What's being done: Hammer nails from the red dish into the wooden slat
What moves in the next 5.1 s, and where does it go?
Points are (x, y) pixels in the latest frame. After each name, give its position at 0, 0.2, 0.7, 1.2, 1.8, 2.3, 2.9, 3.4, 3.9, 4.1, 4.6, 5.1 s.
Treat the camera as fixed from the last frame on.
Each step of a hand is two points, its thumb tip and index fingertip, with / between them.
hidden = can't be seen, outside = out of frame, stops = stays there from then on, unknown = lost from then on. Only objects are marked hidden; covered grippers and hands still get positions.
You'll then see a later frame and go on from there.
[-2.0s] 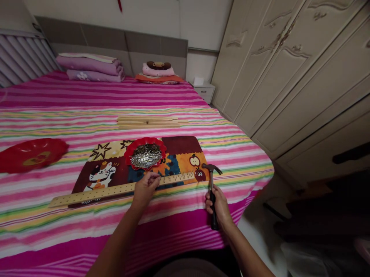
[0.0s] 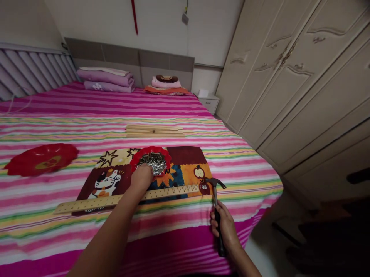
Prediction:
claw hammer with black handle: (216, 206) (216, 206) (216, 206) (217, 207) (217, 208) (195, 202) (203, 197) (216, 205) stops
small steel nail: hidden (148, 170) (143, 177) (156, 188) (160, 188) (160, 190) (161, 191) hidden hidden hidden hidden hidden
small steel nail: hidden hidden hidden hidden hidden hidden hidden hidden (142, 166) (147, 177) (161, 192) (163, 193)
left hand: (150, 173)/(151, 176) (147, 171)/(148, 174) (145, 176)/(145, 174) (159, 189)/(156, 187) (161, 188)/(161, 188) (161, 190)/(162, 191) (160, 190)/(163, 192) (142, 169)/(144, 169) (142, 166)/(142, 169) (149, 177)/(147, 177) (163, 193)/(161, 193) (162, 195)/(162, 195)
right hand: (216, 203)/(215, 200) (216, 203)/(215, 200) (216, 204)/(215, 201) (216, 204)/(216, 201) (217, 204)/(216, 201) (198, 213)/(193, 199) (203, 200)/(201, 189) (216, 203)/(216, 200) stops

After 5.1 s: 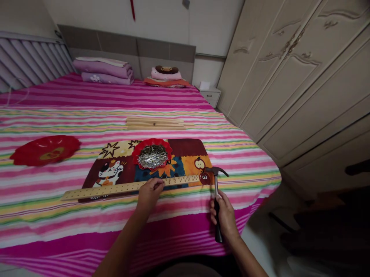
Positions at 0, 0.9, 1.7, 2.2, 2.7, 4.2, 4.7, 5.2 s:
claw hammer with black handle: (216, 195) (211, 188) (214, 194) (214, 193) (215, 194) (182, 191) (199, 188) (216, 193)
small steel nail: hidden hidden hidden (155, 161) (152, 172) (157, 181) (157, 181) hidden
left hand: (163, 184)/(164, 184) (162, 185)/(164, 185) (157, 158)/(158, 160) (157, 160)/(154, 160) (153, 174)/(152, 170) (157, 181)/(157, 182) (156, 181)/(158, 182) (150, 159)/(152, 159)
right hand: (216, 193)/(216, 189) (211, 186)/(210, 180) (214, 189)/(213, 187) (214, 189)/(213, 188) (215, 191)/(214, 188) (186, 198)/(179, 186) (199, 186)/(196, 178) (215, 191)/(215, 190)

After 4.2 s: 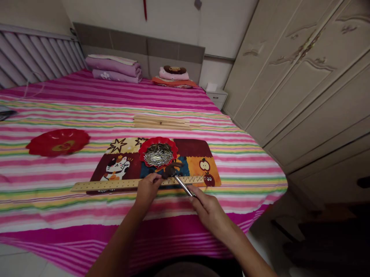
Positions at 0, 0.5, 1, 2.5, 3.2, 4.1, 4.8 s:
claw hammer with black handle: (188, 191) (205, 189) (220, 195) (220, 197) (221, 197) (184, 194) (220, 196)
small steel nail: hidden hidden (157, 155) (151, 158) (162, 180) (162, 182) hidden
left hand: (162, 179)/(162, 180) (161, 179)/(163, 180) (157, 156)/(158, 157) (153, 156)/(152, 158) (162, 181)/(162, 181) (161, 183)/(163, 185) (150, 166)/(153, 165)
right hand: (192, 197)/(185, 186) (205, 187)/(202, 178) (220, 193)/(219, 192) (220, 193)/(219, 191) (221, 194)/(220, 192) (188, 202)/(180, 187) (220, 192)/(220, 190)

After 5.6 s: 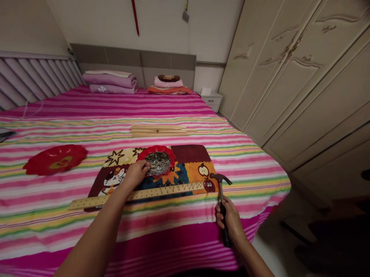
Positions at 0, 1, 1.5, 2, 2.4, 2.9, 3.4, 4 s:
claw hammer with black handle: (221, 202) (222, 203) (222, 203) (222, 202) (212, 202) (175, 198) (219, 193) (221, 198)
small steel nail: (150, 165) (153, 185) (154, 186) (156, 188) (156, 189) (156, 190) (156, 189) hidden
left hand: (149, 167)/(150, 169) (155, 183)/(153, 183) (154, 186)/(154, 184) (156, 188)/(155, 184) (155, 189)/(156, 188) (155, 190)/(156, 191) (155, 190)/(157, 190) (146, 178)/(148, 178)
right hand: (221, 198)/(221, 196) (221, 199)/(221, 197) (221, 200)/(222, 198) (222, 199)/(221, 198) (211, 203)/(210, 194) (177, 203)/(172, 190) (217, 192)/(218, 186) (220, 195)/(220, 193)

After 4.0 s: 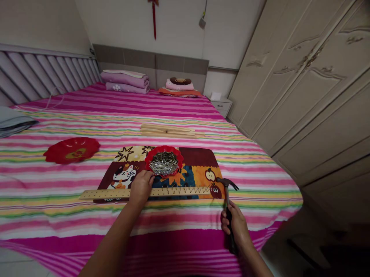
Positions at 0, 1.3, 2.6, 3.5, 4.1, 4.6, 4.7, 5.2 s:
claw hammer with black handle: (228, 206) (229, 208) (197, 206) (244, 210) (239, 208) stops
small steel nail: (154, 176) (163, 192) (164, 194) hidden hidden hidden hidden hidden
small steel nail: hidden hidden hidden hidden hidden hidden (166, 167) (153, 165)
left hand: (154, 177)/(155, 177) (163, 193)/(162, 192) (163, 194)/(165, 195) (149, 194)/(149, 187) (151, 179)/(154, 175) (164, 171)/(165, 172) (164, 170)/(165, 171) (155, 163)/(152, 162)
right hand: (227, 203)/(227, 200) (229, 204)/(228, 202) (202, 213)/(194, 197) (243, 206)/(242, 203) (239, 204)/(240, 206) stops

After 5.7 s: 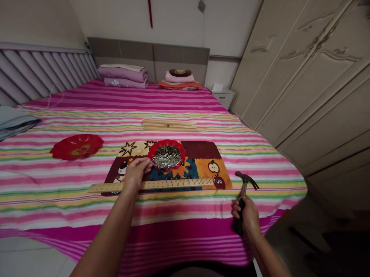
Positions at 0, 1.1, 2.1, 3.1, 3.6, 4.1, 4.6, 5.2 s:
claw hammer with black handle: (242, 197) (243, 197) (243, 198) (239, 198) (184, 190) (212, 194) (234, 196) (234, 197)
small steel nail: (150, 161) (142, 181) (160, 177) (163, 182) (163, 182) (161, 182) hidden hidden
small steel nail: hidden hidden hidden hidden hidden hidden (161, 169) (158, 183)
left hand: (152, 159)/(149, 159) (142, 181)/(142, 180) (161, 177)/(160, 177) (162, 181)/(164, 183) (161, 182)/(163, 183) (159, 182)/(161, 179) (160, 169)/(162, 168) (158, 183)/(158, 183)
right hand: (241, 193)/(243, 196) (241, 195)/(243, 198) (241, 195)/(243, 198) (237, 196)/(238, 192) (186, 195)/(178, 181) unknown

